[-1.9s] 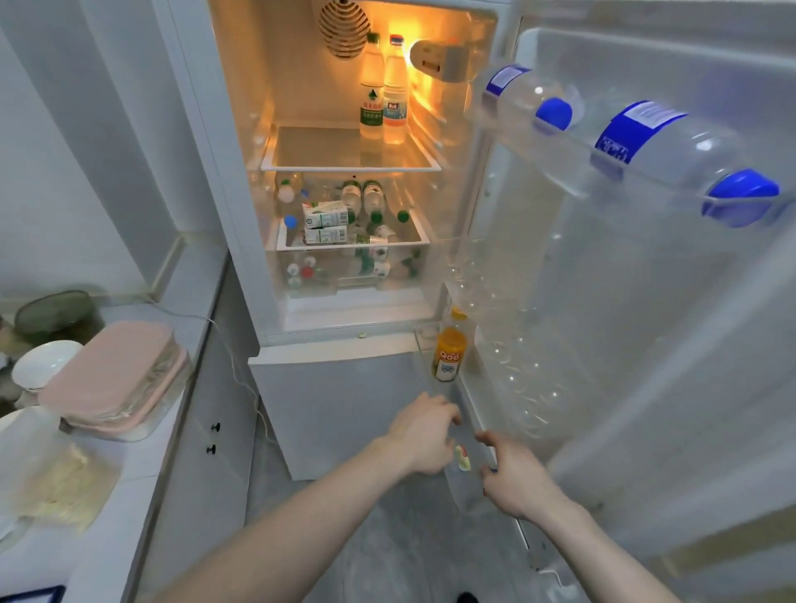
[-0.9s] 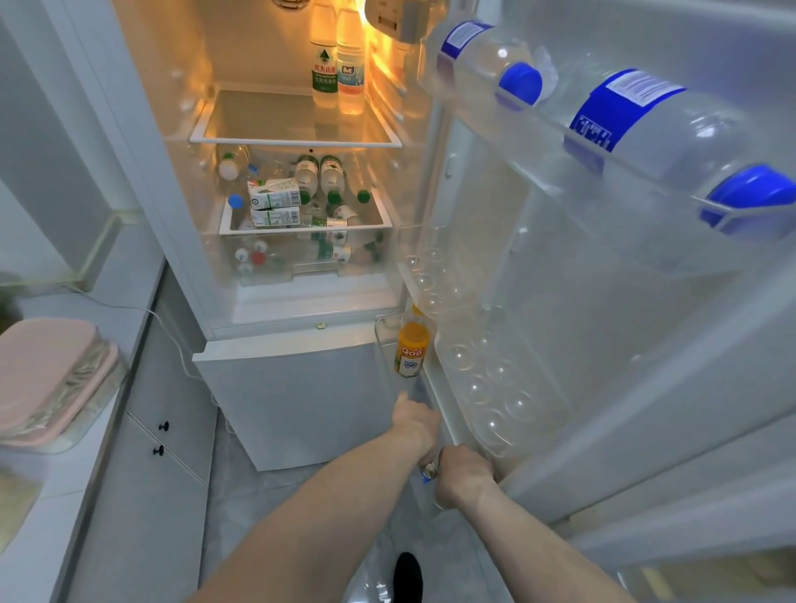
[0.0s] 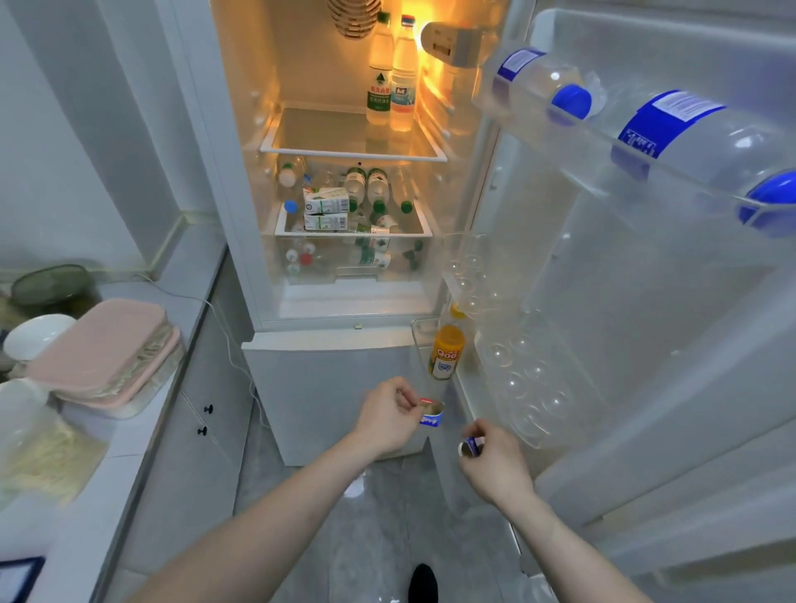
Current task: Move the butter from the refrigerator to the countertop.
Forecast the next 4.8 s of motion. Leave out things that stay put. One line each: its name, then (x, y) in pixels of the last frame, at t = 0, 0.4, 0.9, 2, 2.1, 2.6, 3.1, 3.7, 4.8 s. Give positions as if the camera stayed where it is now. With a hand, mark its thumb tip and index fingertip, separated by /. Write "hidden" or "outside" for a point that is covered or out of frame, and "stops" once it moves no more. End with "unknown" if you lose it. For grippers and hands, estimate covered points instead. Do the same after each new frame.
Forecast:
small butter pack with blue and gold foil: (429, 412) (313, 469) outside hidden hidden hidden hidden hidden hidden
small butter pack with blue and gold foil: (471, 446) (385, 452) outside hidden hidden hidden hidden hidden hidden
left hand: (420, 409)/(415, 407) (298, 479)/(307, 465) outside unknown
right hand: (467, 453)/(463, 441) (381, 466)/(369, 448) outside unknown

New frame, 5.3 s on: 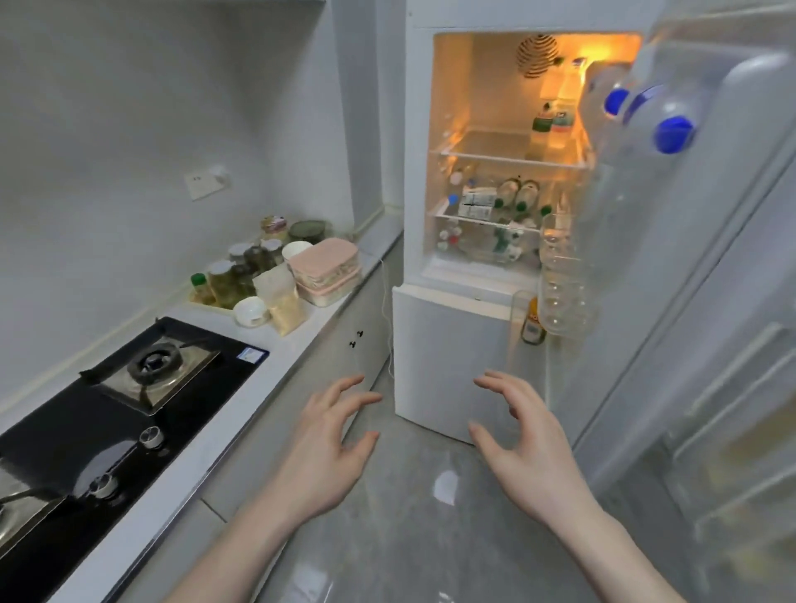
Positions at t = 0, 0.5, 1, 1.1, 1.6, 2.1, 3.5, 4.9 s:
white upper refrigerator door: (641, 255) (641, 255) (612, 237) (600, 241) (563, 176) (524, 142) (514, 121) (524, 123)
left hand: (376, 431)/(383, 399) (448, 394)/(453, 369) (430, 430)/(426, 401) (428, 432)/(422, 401) (392, 357)/(390, 330) (382, 276)/(393, 251) (400, 158)/(383, 141) (436, 212)/(431, 177)
right hand: (474, 427)/(475, 383) (510, 425)/(515, 392) (467, 426)/(482, 409) (456, 418)/(471, 397) (420, 378)/(403, 354) (417, 336)/(396, 320) (494, 185)/(487, 161) (483, 196)/(477, 166)

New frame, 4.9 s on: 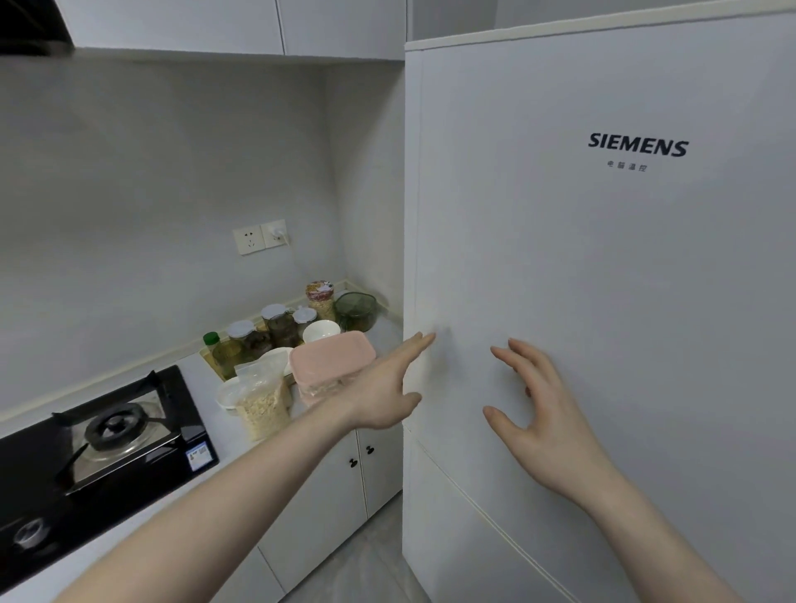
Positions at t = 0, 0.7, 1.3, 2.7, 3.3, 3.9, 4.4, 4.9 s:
white upper refrigerator door: (597, 311) (276, 457) hidden hidden hidden hidden hidden hidden
left hand: (415, 394)/(429, 330) outside unknown
right hand: (490, 408)/(493, 349) (27, 591)/outside outside outside outside outside outside outside

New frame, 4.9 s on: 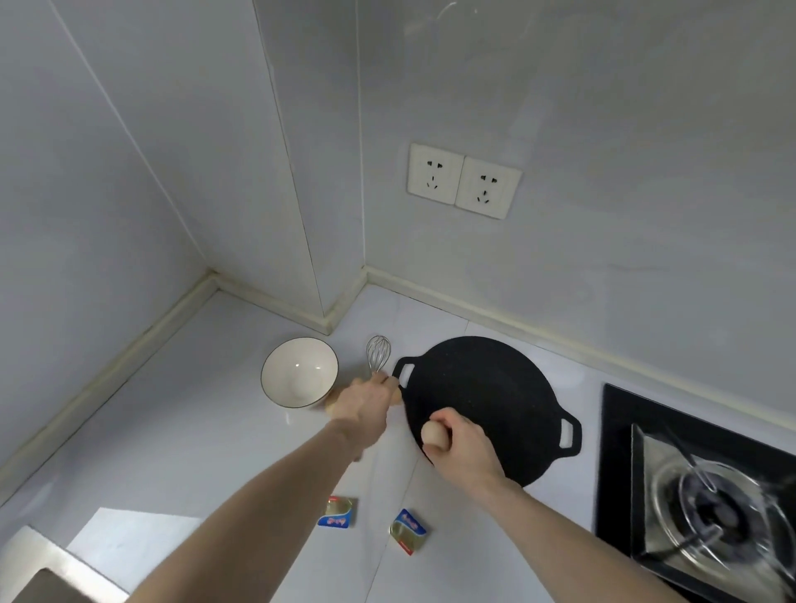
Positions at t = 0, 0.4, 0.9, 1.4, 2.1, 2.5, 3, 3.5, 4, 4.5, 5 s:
pale brown egg: (434, 435) (520, 432) (554, 397) (531, 398) (600, 383) (597, 375) stops
brown egg: (394, 394) (422, 386) (458, 374) (486, 367) (565, 369) (580, 367) (575, 362) stops
brown egg: (332, 404) (332, 404) (332, 404) (332, 404) (332, 404) (332, 404) (332, 404) (332, 404) (331, 413) (381, 410) (545, 373)
brown egg: (356, 389) (356, 389) (356, 389) (356, 389) (356, 389) (356, 389) (356, 389) (356, 389) (345, 395) (433, 397) (577, 390)
left hand: (371, 409)/(390, 387) (382, 409)/(393, 384) (457, 381)/(456, 357) (484, 377)/(484, 349) (552, 375)/(555, 359) (571, 371)/(571, 357) (509, 389)/(509, 365) (338, 419)/(320, 416) (343, 413)/(327, 408) (392, 419)/(381, 401) (550, 378)/(539, 364)
right hand: (427, 443)/(431, 417) (513, 437)/(521, 414) (549, 397)/(557, 386) (529, 400)/(536, 387) (605, 384)/(605, 378) (598, 375)/(599, 370) (568, 390)/(567, 367) (364, 399)/(361, 374) (350, 407)/(345, 380) (432, 411)/(430, 378) (574, 398)/(577, 381)

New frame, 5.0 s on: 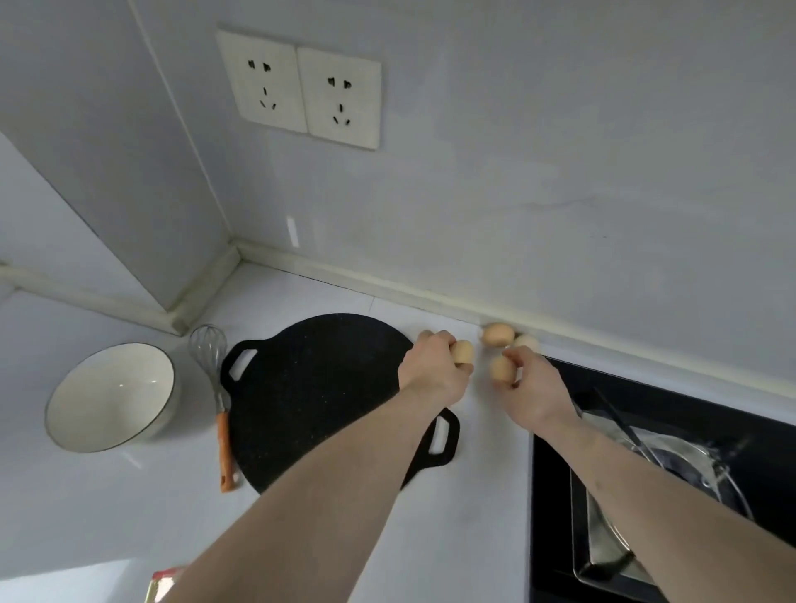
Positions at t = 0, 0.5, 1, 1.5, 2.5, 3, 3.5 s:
small butter pack with blue and gold foil: (164, 584) (164, 584) (164, 584) (164, 584) (301, 522) (472, 424) (487, 401)
small butter pack with blue and gold foil: (292, 595) (292, 595) (292, 595) (292, 595) (400, 517) (517, 425) (514, 416)
brown egg: (461, 353) (477, 344) (481, 364) stops
left hand: (468, 359)/(456, 343) (487, 352)/(467, 336) (456, 361)/(441, 330) (272, 500)/(305, 458) (311, 550)/(291, 494) (478, 440)/(460, 408) (492, 411)/(470, 385)
right hand: (498, 380)/(501, 358) (499, 364)/(496, 345) (509, 371)/(508, 344) (428, 478)/(432, 439) (394, 549)/(400, 517) (520, 438)/(523, 427) (523, 424)/(522, 411)

